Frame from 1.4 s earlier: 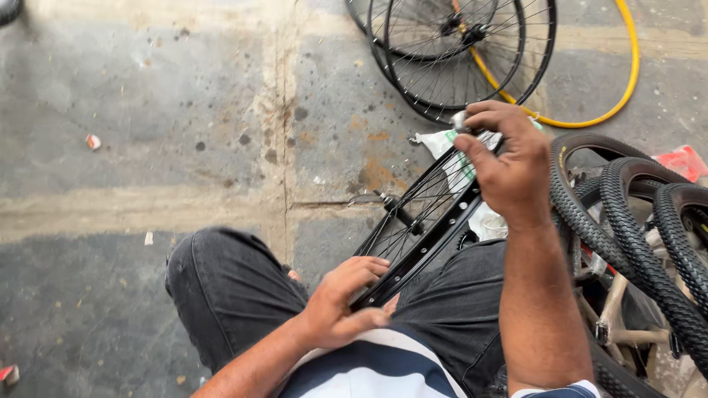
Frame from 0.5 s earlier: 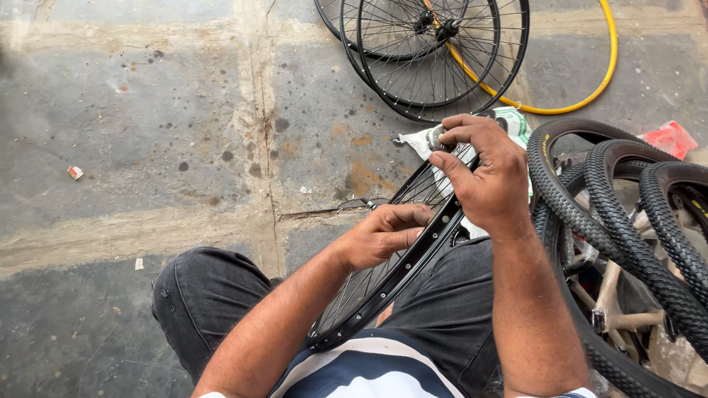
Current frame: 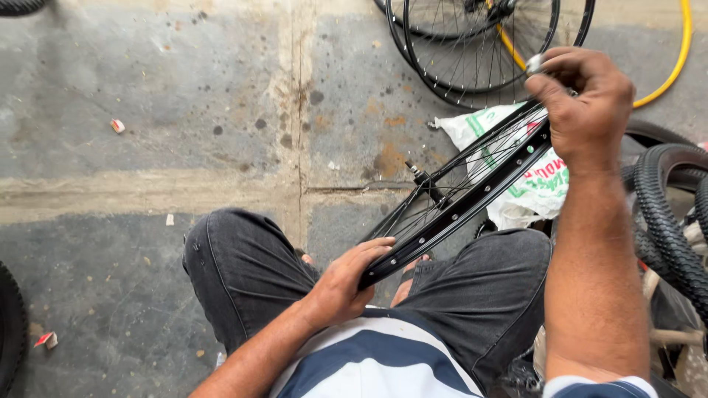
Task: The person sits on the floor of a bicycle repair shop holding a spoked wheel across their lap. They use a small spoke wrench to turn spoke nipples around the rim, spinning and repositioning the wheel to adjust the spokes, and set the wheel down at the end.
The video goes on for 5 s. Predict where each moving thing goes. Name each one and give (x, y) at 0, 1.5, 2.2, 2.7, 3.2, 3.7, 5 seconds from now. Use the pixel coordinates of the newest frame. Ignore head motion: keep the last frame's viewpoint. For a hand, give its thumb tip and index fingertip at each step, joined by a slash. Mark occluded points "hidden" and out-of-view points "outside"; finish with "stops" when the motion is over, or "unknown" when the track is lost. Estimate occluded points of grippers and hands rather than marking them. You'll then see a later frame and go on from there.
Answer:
black spoked bicycle wheel: (456, 193) (427, 162) (432, 162) (433, 160) (441, 166) (430, 173) (428, 158)
left hand: (372, 282)/(392, 245) (392, 245)/(355, 178) (399, 247)/(358, 176) (398, 249)/(361, 180) (403, 255)/(370, 184) (370, 275)/(378, 224) (400, 254)/(360, 176)
right hand: (537, 80)/(553, 69) (397, 210)/(406, 188) (404, 213)/(412, 185) (417, 219)/(424, 189) (417, 221)/(420, 196) (437, 214)/(442, 197) (389, 227)/(391, 201)

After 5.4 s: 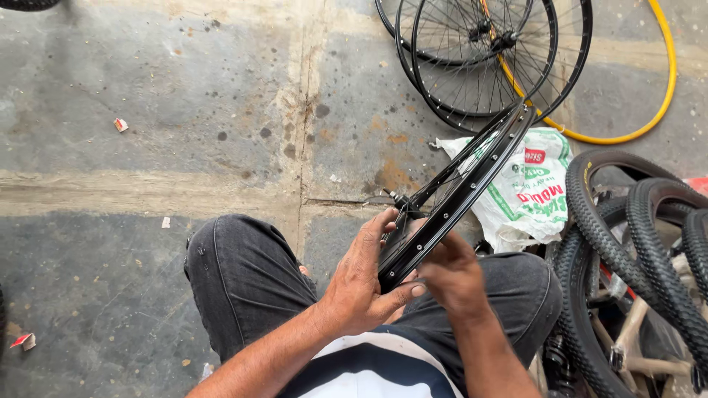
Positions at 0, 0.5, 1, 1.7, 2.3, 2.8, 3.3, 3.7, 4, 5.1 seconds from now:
left hand: (422, 290)/(385, 209) (425, 294)/(392, 213) (425, 295)/(391, 213) (426, 297)/(394, 214) (404, 292)/(406, 244) (416, 282)/(397, 207) (421, 283)/(392, 205) (425, 285)/(392, 202) (424, 286)/(392, 205) (428, 289)/(397, 205)
right hand: (417, 260)/(418, 231) (416, 261)/(419, 242) (421, 264)/(422, 237) (424, 265)/(421, 235) (467, 246)/(469, 231) (435, 246)/(432, 230) (418, 253)/(429, 229) (417, 250)/(423, 223) (417, 255)/(425, 234) (420, 254)/(429, 222)

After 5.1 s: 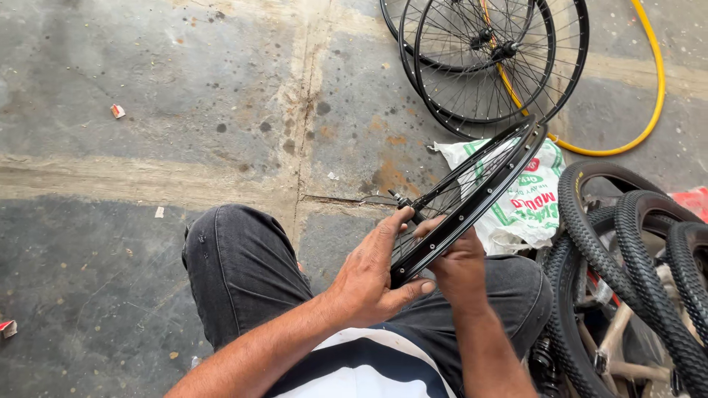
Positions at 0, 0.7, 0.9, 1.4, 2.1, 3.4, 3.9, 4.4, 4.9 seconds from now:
black spoked bicycle wheel: (461, 199) (463, 200) (463, 201) (453, 198) (440, 192) (447, 195) (455, 201) (458, 206) (457, 214)
left hand: (430, 287)/(403, 206) (431, 292)/(403, 209) (431, 292)/(403, 212) (403, 286)/(407, 236) (402, 287)/(374, 207) (412, 299)/(384, 213) (416, 303)/(389, 216) (418, 310)/(393, 221) (392, 319)/(393, 251)
right hand: (421, 254)/(431, 223) (452, 261)/(452, 241) (441, 268)/(447, 250) (437, 260)/(445, 248) (386, 256)/(391, 226) (417, 269)/(420, 246) (410, 267)/(414, 239) (407, 272)/(408, 244) (426, 282)/(433, 264)

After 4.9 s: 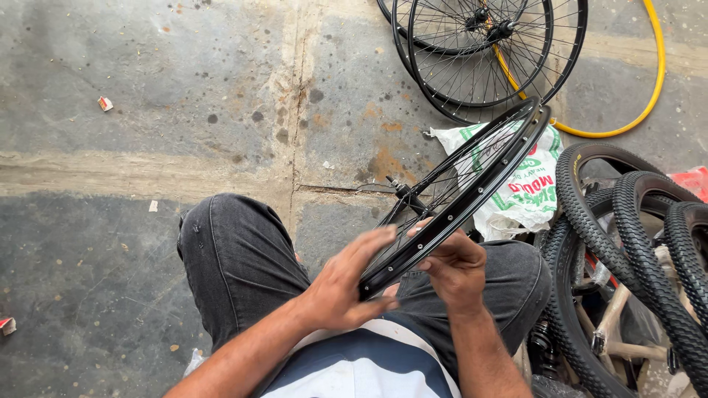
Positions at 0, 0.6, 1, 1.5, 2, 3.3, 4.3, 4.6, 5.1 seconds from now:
black spoked bicycle wheel: (454, 193) (452, 175) (438, 171) (446, 180) (444, 178) (450, 174) (433, 169) (437, 174) (443, 178)
left hand: (390, 300)/(389, 232) (419, 266)/(402, 186) (403, 273)/(374, 190) (410, 280)/(377, 191) (411, 280)/(378, 192) (399, 263)/(404, 208) (404, 269)/(369, 188) (406, 275)/(369, 189) (413, 280)/(377, 192)
right hand: (424, 263)/(431, 245) (423, 232)/(419, 216) (406, 233)/(415, 212) (408, 231)/(413, 212) (417, 247)/(424, 221) (441, 235)/(448, 219) (416, 225)/(407, 215) (404, 232)/(408, 209) (417, 239)/(423, 214)

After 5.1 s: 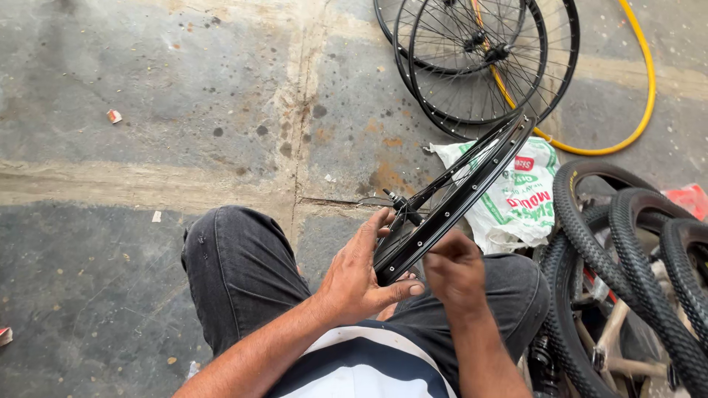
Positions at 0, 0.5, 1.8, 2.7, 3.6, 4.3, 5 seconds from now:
left hand: (420, 295)/(384, 209) (425, 295)/(388, 209) (416, 275)/(402, 204) (411, 280)/(385, 202) (415, 282)/(388, 203) (418, 285)/(395, 206) (420, 287)/(397, 207)
right hand: (422, 256)/(429, 231) (413, 251)/(418, 229) (432, 244)/(432, 228) (434, 238)/(429, 218) (407, 248)/(416, 219) (420, 252)/(430, 233) (442, 257)/(445, 234)

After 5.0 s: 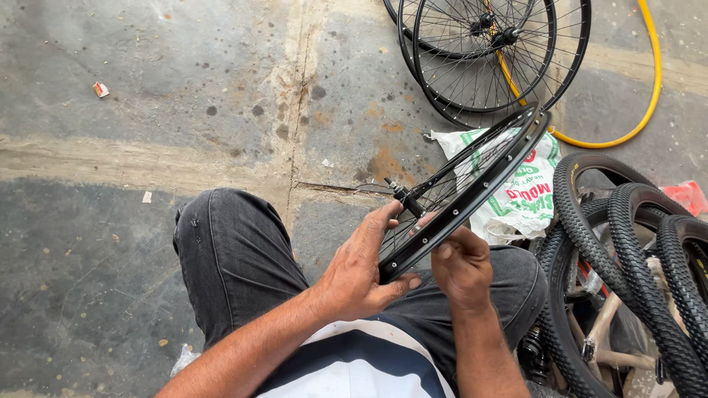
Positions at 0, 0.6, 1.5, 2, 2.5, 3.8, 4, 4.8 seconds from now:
black spoked bicycle wheel: (457, 190) (457, 198) (470, 196) (456, 194) (457, 196) (450, 191) (453, 195) (454, 198)
left hand: (414, 284)/(394, 201) (393, 304)/(396, 237) (414, 285)/(426, 222) (392, 276)/(404, 207) (412, 285)/(387, 206) (410, 285)/(381, 203) (412, 288)/(384, 206) (406, 295)/(388, 215)
right hand: (438, 253)/(442, 230) (423, 254)/(436, 240) (476, 241)/(483, 229) (439, 238)/(435, 224) (423, 246)/(431, 227) (420, 243)/(425, 218) (415, 243)/(421, 227) (442, 252)/(446, 230)

